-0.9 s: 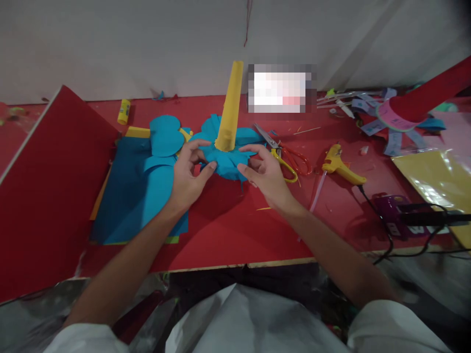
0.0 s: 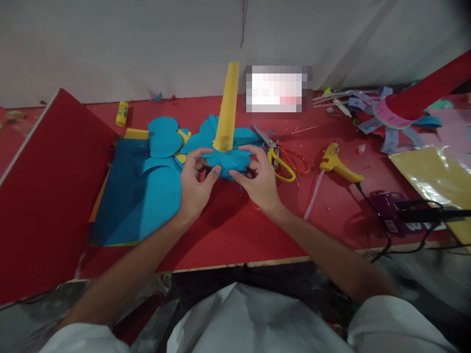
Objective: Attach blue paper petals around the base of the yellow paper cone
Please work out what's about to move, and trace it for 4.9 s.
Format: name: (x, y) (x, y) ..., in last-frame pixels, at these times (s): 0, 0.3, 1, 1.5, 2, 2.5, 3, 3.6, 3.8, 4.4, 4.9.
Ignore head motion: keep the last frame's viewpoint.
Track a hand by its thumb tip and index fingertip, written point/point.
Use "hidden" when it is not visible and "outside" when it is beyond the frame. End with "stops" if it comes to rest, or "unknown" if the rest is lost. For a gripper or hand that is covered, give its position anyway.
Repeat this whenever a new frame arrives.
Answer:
folded blue paper petal piece: (230, 162) (229, 162) (227, 163) (227, 164) (231, 161) (235, 170) (231, 205) (233, 207) stops
left hand: (224, 165)/(213, 153) (223, 164)/(214, 152) (225, 165)/(210, 152) (224, 167)/(210, 153) (232, 172)/(216, 150) (234, 181)/(226, 147) (227, 208)/(234, 156) (227, 210)/(239, 161) (227, 209)/(237, 160) (228, 209)/(237, 162) (229, 206)/(235, 160)
right hand: (227, 168)/(240, 152) (228, 170)/(239, 152) (227, 172)/(234, 155) (228, 173)/(232, 155) (230, 165)/(242, 149) (255, 148)/(248, 151) (231, 181)/(225, 182) (229, 187)/(229, 193) (232, 181)/(229, 183) (233, 196)/(234, 192) (232, 194)/(233, 191)

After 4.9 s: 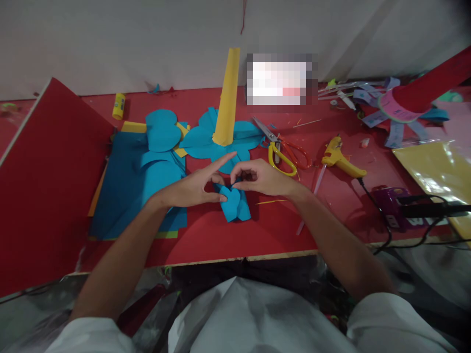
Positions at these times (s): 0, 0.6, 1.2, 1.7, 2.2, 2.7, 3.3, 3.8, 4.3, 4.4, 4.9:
folded blue paper petal piece: (234, 202) (234, 203) (233, 205) (233, 199) (232, 201) (232, 200) (231, 179) (232, 165) stops
left hand: (229, 200)/(235, 153) (230, 200)/(236, 154) (230, 200)/(239, 156) (233, 197)/(238, 153) (234, 197)/(239, 153) (233, 195)/(239, 154) (220, 160)/(221, 137) (228, 171)/(233, 154) (228, 173)/(227, 173) stops
right hand: (232, 189)/(233, 185) (229, 189)/(229, 187) (228, 193)/(226, 186) (229, 190)/(228, 182) (231, 192)/(229, 180) (232, 194)/(228, 182) (235, 173)/(235, 164) (238, 171)/(234, 165) (240, 169)/(232, 167) (239, 169)/(232, 167) (238, 164)/(235, 164)

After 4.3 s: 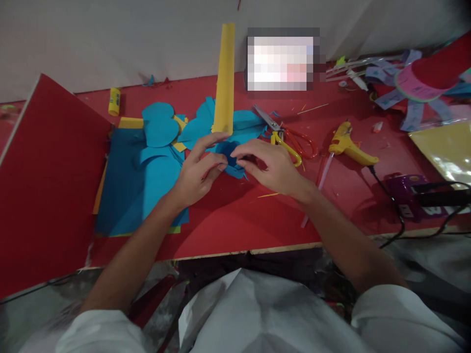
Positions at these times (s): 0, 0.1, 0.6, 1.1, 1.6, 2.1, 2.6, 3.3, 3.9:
left hand: (227, 166)/(227, 166) (226, 166)/(226, 166) (226, 165)/(225, 165) (226, 165)/(225, 164) (227, 161)/(227, 163) (232, 161)/(231, 160) (233, 158)/(230, 161) (234, 157)/(231, 159) (236, 160)/(233, 159)
right hand: (238, 161)/(231, 160) (238, 161)/(230, 160) (237, 156)/(234, 157) (238, 155)/(235, 157) (238, 155)/(236, 157) (240, 153)/(237, 155) (238, 156)/(236, 159) (240, 152)/(239, 155) (242, 152)/(240, 156)

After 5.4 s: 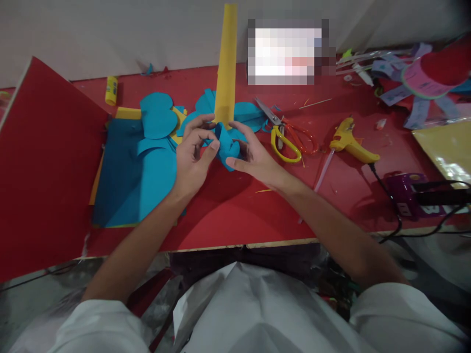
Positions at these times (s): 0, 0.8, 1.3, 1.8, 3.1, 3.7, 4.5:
folded blue paper petal piece: (230, 146) (233, 146) (213, 135) (220, 137) (226, 142) stops
right hand: (224, 161)/(226, 124) (235, 145)/(231, 124) (237, 139)/(237, 162) (229, 145)/(241, 163) (232, 140)/(250, 113) (230, 145)/(246, 114) (234, 138)/(245, 123)

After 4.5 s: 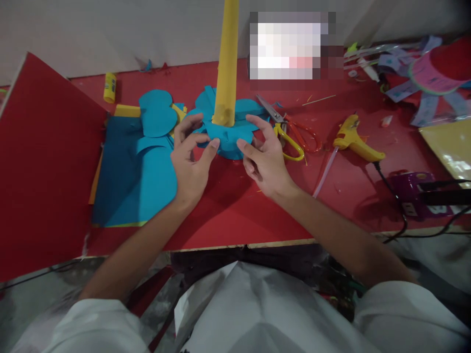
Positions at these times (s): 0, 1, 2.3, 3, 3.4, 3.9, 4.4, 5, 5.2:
left hand: (219, 141)/(213, 145) (215, 139)/(207, 145) (221, 145)/(215, 144) (227, 149)/(223, 147) (226, 149)/(225, 147) (210, 137)/(205, 139) (211, 137)/(207, 139) (219, 143)/(213, 144) (219, 143)/(214, 143)
right hand: (235, 136)/(247, 120) (255, 129)/(243, 133) (233, 149)/(228, 139) (233, 151)/(232, 144) (234, 151)/(234, 147) (233, 148)/(241, 121) (237, 141)/(245, 116) (234, 142)/(245, 119) (233, 143)/(244, 118)

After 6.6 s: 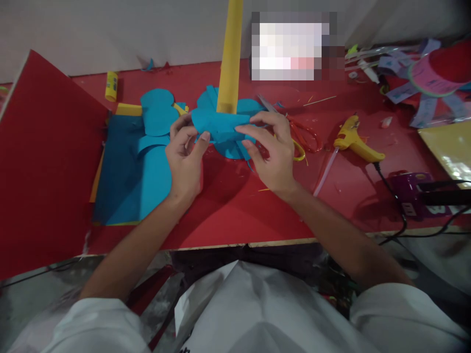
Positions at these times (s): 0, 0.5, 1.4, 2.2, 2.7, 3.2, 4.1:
folded blue paper petal piece: (224, 132) (228, 139) (229, 137) (235, 138) (228, 136) stops
left hand: (209, 134)/(206, 136) (224, 146)/(215, 146) (220, 142)/(214, 146) (230, 148)/(224, 149) (212, 137)/(206, 140) (215, 139)/(211, 141) (215, 140)/(212, 144)
right hand: (249, 139)/(237, 131) (243, 141)/(237, 132) (255, 130)/(258, 115) (235, 143)/(249, 115) (268, 124)/(260, 132) (232, 143)/(234, 140) (229, 146)/(232, 139)

